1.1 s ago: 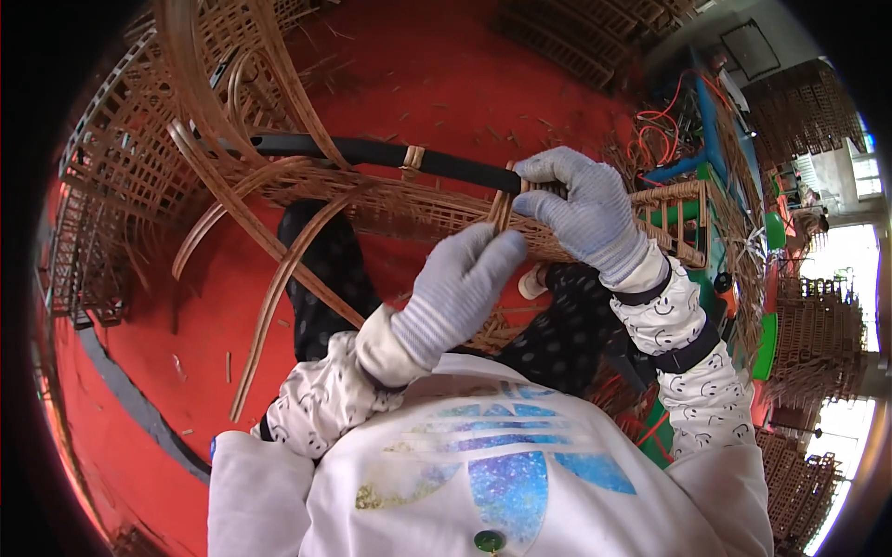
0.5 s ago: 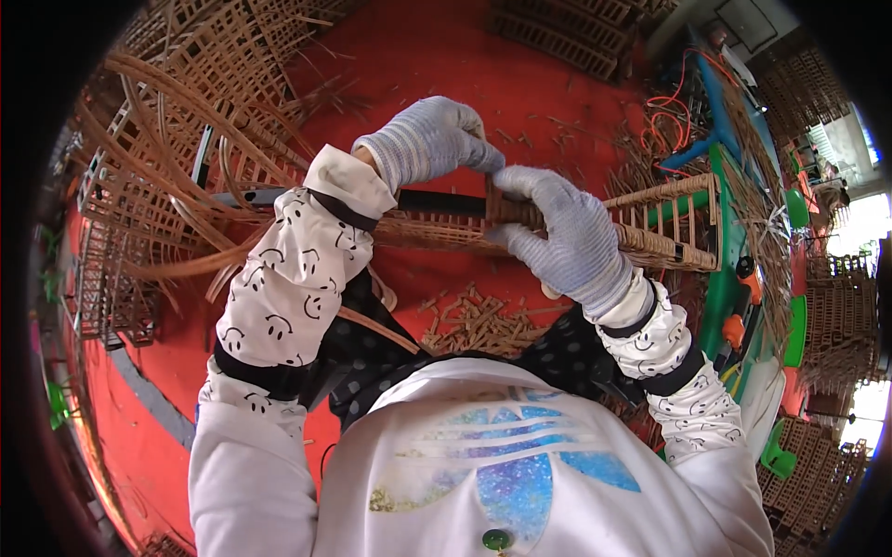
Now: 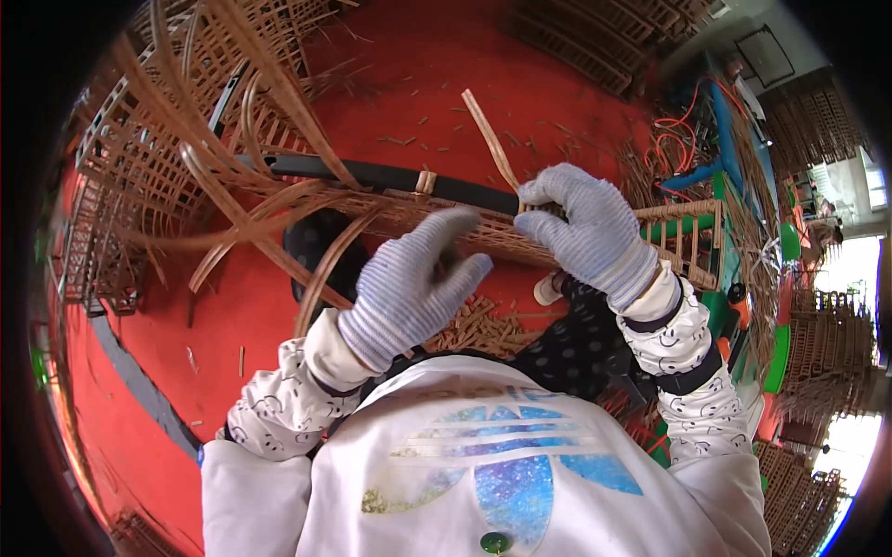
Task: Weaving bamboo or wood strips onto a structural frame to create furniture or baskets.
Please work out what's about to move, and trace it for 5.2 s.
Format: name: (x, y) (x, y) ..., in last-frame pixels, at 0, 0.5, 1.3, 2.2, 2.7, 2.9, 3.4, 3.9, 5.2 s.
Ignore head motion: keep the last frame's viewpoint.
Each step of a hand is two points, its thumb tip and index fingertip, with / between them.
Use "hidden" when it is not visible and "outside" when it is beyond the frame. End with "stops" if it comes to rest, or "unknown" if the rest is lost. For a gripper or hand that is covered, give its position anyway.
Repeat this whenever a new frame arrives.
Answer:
black frame with woven wicker lattice: (415, 212) (413, 217) (428, 217) (412, 217) (423, 219) (423, 218) (436, 211) (526, 208) (625, 236)
short tan wicker strip: (493, 143) (521, 185) (506, 199) (508, 208) (499, 209) (487, 199) (499, 162) hidden (615, 234)
left hand: (478, 267)/(468, 228) (509, 244)/(508, 257) (521, 166)/(487, 158) (486, 219)/(500, 242) (482, 212)/(458, 201) (500, 216)/(510, 172) (506, 189)/(491, 195) (505, 154)/(483, 164) (628, 233)/(609, 243)
right hand: (523, 221)/(530, 203) (522, 221)/(527, 202) (506, 225)/(520, 197) (509, 228)/(511, 192) (478, 225)/(513, 211) (474, 228)/(512, 213) (487, 221)/(525, 211) (579, 239)/(617, 220) (726, 323)/(736, 321)

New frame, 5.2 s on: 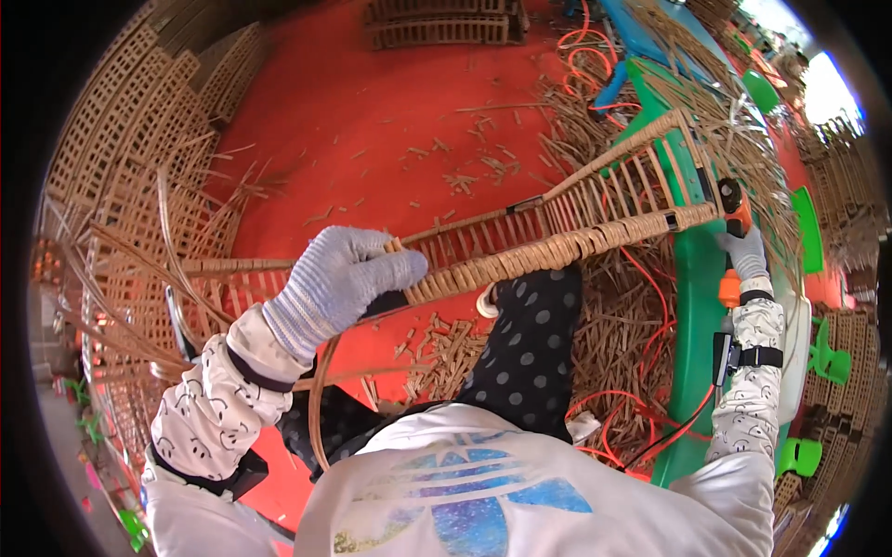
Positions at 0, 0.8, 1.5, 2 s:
black frame with woven wicker lattice: (425, 265) (386, 292) (387, 293) (380, 285)
short tan wicker strip: (407, 273) (460, 301) hidden hidden
orange pneumatic staple gun: (736, 220) (600, 410) (514, 404) (413, 375)
left hand: (420, 261)/(410, 285) (458, 280)/(442, 288) (466, 276)/(448, 285) (457, 267)/(445, 279)
right hand: (721, 233)/(734, 223) (680, 432)/(648, 376) (592, 482)/(563, 421) (588, 447)/(560, 380)

